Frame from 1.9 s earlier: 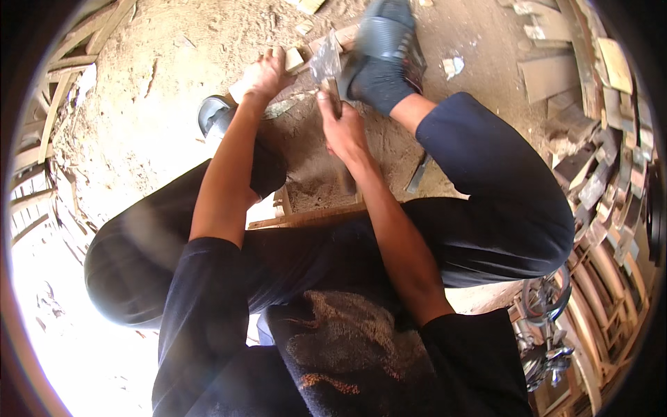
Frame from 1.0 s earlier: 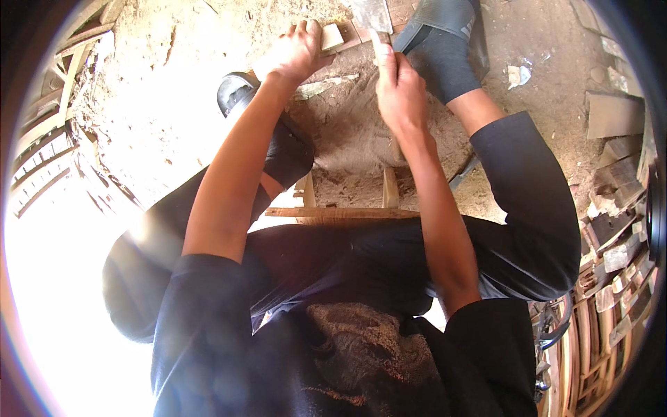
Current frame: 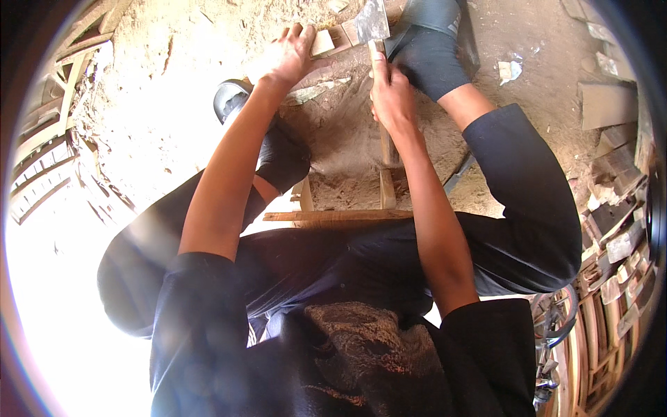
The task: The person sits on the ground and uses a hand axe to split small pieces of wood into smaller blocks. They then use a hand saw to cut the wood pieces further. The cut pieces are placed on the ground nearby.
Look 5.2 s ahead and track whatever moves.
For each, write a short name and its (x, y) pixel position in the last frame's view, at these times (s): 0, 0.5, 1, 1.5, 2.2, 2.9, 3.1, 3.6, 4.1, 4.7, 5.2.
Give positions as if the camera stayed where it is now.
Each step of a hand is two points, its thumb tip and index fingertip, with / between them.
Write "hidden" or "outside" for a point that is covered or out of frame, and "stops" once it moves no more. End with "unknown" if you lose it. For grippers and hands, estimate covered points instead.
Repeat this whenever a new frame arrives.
hand axe with wooden handle: (378, 52) (390, 61) (376, 60) (385, 59) (355, 68) (331, 66) (308, 74) (389, 57) (374, 55) (367, 57) (372, 60)
short pale notched wood piece: (292, 55) (305, 49) (302, 36) (304, 54) (296, 54) (283, 59) (313, 43) (300, 41) (324, 31) stops
left hand: (328, 60)/(311, 32) (337, 59)/(329, 30) (331, 43)/(309, 24) (333, 56)/(314, 33) (329, 62)/(308, 35) (309, 61)/(291, 37) (305, 66)/(286, 44) (322, 59)/(297, 31) (310, 50)/(297, 33) (307, 51)/(295, 34) (312, 50)/(300, 34)
right hand: (377, 56)/(372, 74) (384, 68)/(380, 86) (373, 69)/(373, 88) (372, 66)/(370, 79) (352, 86)/(364, 97) (329, 87)/(340, 98) (312, 95)/(328, 99) (395, 68)/(388, 94) (363, 71)/(381, 82) (360, 73)/(377, 79) (366, 71)/(379, 83)

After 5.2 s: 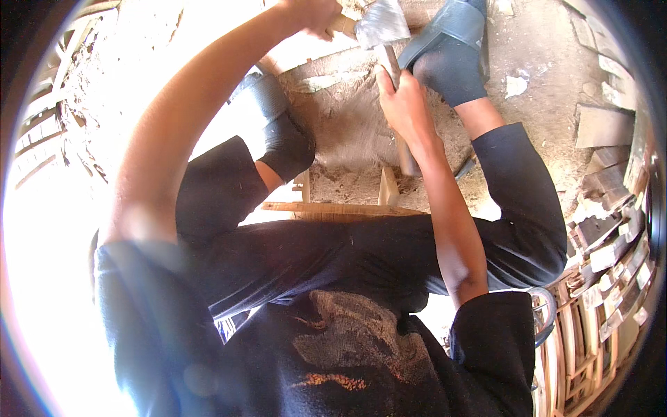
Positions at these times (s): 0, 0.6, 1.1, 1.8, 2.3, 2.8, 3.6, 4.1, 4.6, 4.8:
hand axe with wooden handle: (389, 57) (404, 68) (397, 75) (399, 51) (390, 59) (404, 77) (384, 71) (392, 61) (416, 65) (418, 62)
short pale notched wood piece: (338, 23) (320, 28) (325, 29) (307, 50) (305, 48) (314, 40) (313, 48) (313, 45) (335, 24) (350, 18)
left hand: (326, 40)/(315, 22) (333, 53)/(319, 18) (340, 34)/(323, 16) (333, 51)/(326, 25) (319, 41)/(320, 27) (332, 56)/(336, 26) (340, 51)/(327, 31) (339, 47)/(326, 28) (363, 29)/(345, 1) (367, 29)/outside
right hand: (383, 67)/(392, 80) (398, 74)/(392, 92) (389, 80)/(384, 102) (389, 63)/(391, 85) (378, 75)/(384, 93) (394, 88)/(395, 110) (378, 82)/(389, 96) (385, 76)/(396, 85) (405, 72)/(398, 86) (406, 72)/(394, 81)

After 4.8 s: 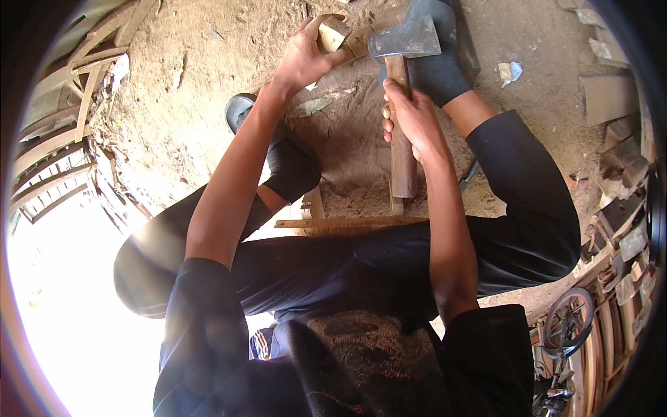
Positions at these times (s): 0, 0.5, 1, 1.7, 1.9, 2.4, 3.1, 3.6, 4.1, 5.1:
hand axe with wooden handle: (397, 71) (398, 68) (391, 67) (380, 80) (380, 83) (386, 75) (375, 71) (366, 78) (369, 79) (401, 68)
short pale notched wood piece: (328, 42) (331, 47) (342, 53) (308, 69) (305, 72) (303, 67) (305, 69) (306, 70) (307, 69) (312, 48)
left hand: (345, 50)/(333, 18) (348, 55)/(325, 32) (362, 66)/(340, 46) (312, 46)/(281, 30) (325, 55)/(297, 41) (305, 50)/(298, 52) (308, 54)/(303, 58) (309, 54)/(304, 55) (310, 48)/(305, 54) (327, 58)/(302, 33)
right hand: (386, 83)/(380, 94) (384, 78)/(379, 97) (375, 81)/(380, 100) (370, 94)/(372, 106) (370, 95)/(372, 107) (377, 90)/(386, 106) (362, 83)/(370, 89) (359, 91)/(370, 98) (362, 89)/(374, 98) (386, 84)/(395, 91)

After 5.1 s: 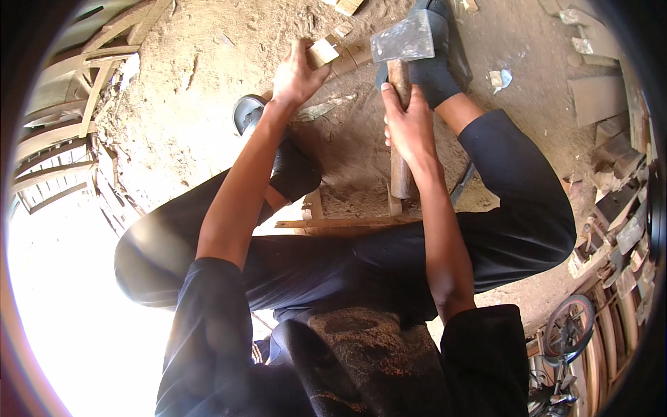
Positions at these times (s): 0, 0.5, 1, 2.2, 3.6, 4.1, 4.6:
hand axe with wooden handle: (398, 73) (431, 62) (411, 72) (426, 40) (406, 42) (437, 33) (435, 35)
short pale notched wood piece: (316, 56) (356, 46) (305, 52) (360, 18) (364, 35) stops
left hand: (330, 66)/(307, 42) (371, 59)/(349, 38) (308, 18)/(313, 20) (376, 22)/(365, 5) (376, 50)/(371, 31) (376, 48)/(371, 32) (379, 50)/(376, 33)
right hand: (384, 87)/(393, 95) (411, 81)/(410, 83) (400, 87)/(400, 103) (403, 54)/(408, 62) (387, 62)/(400, 52) (417, 50)/(426, 55) (418, 52)/(427, 56)

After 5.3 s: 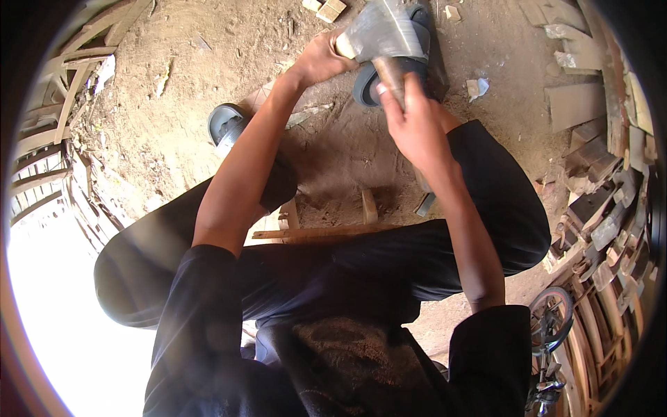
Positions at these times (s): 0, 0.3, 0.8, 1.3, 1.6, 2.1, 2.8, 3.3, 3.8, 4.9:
hand axe with wooden handle: (388, 71) (427, 71) (392, 117) (373, 124) (360, 112) (382, 103) (367, 189) (498, 76) (508, 102) (507, 109)
short pale notched wood piece: (343, 48) (347, 46) (344, 45) (346, 48) (347, 51) (346, 50) (331, 54) (290, 40) (286, 52) (308, 44)
hand saw: (440, 65) (440, 65) (440, 65) (440, 65) (440, 65) (440, 65) (440, 65) (440, 65) (440, 65) (435, 52)
left hand: (360, 65)/(358, 41) (356, 64)/(353, 41) (354, 65)/(354, 42) (356, 67)/(357, 45) (358, 70)/(356, 47) (356, 70)/(355, 47) (354, 69)/(355, 46) (269, 10)/(288, 15) (235, 35)/(262, 33) (265, 42)/(280, 47)
right hand: (386, 84)/(398, 88) (414, 67)/(414, 72) (391, 76)/(397, 84) (384, 78)/(394, 86) (384, 82)/(395, 83) (388, 76)/(395, 80) (368, 97)/(384, 98) (482, 65)/(484, 71) (491, 107)/(495, 108) (437, 96)/(443, 84)

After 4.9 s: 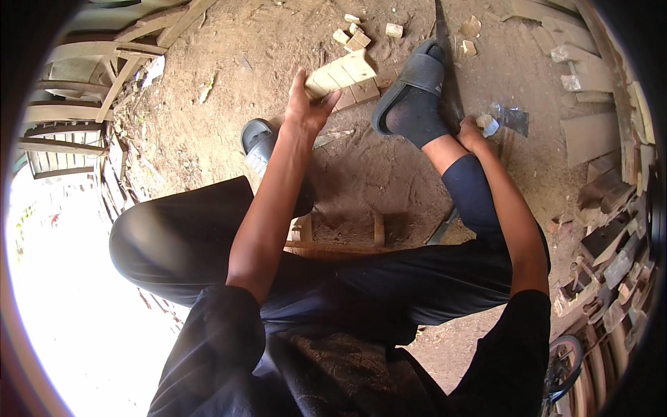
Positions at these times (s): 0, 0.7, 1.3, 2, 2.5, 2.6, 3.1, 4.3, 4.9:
short pale notched wood piece: (339, 75) (321, 98) (318, 95) (321, 103) (321, 101) (317, 104) (315, 101) (307, 113) (309, 101)
hand saw: (452, 89) (465, 80) (460, 78) (448, 73) (467, 83) (477, 84) (325, 217) (310, 208) (319, 209)
left hand: (301, 69)/(314, 75) (312, 101)/(299, 102) (322, 97)/(318, 80) (336, 112)/(321, 92) (330, 109)/(320, 91) (323, 110)/(316, 92) (323, 111)/(309, 94) (322, 115)/(313, 100) (323, 115)/(312, 94)
right hand: (457, 134)/(464, 122) (469, 123)/(472, 126) (478, 127)/(474, 130) (425, 124)/(445, 104) (463, 115)/(473, 106) (478, 124)/(479, 116) (345, 253)/(364, 223) (361, 262)/(374, 225) (358, 268)/(374, 230)

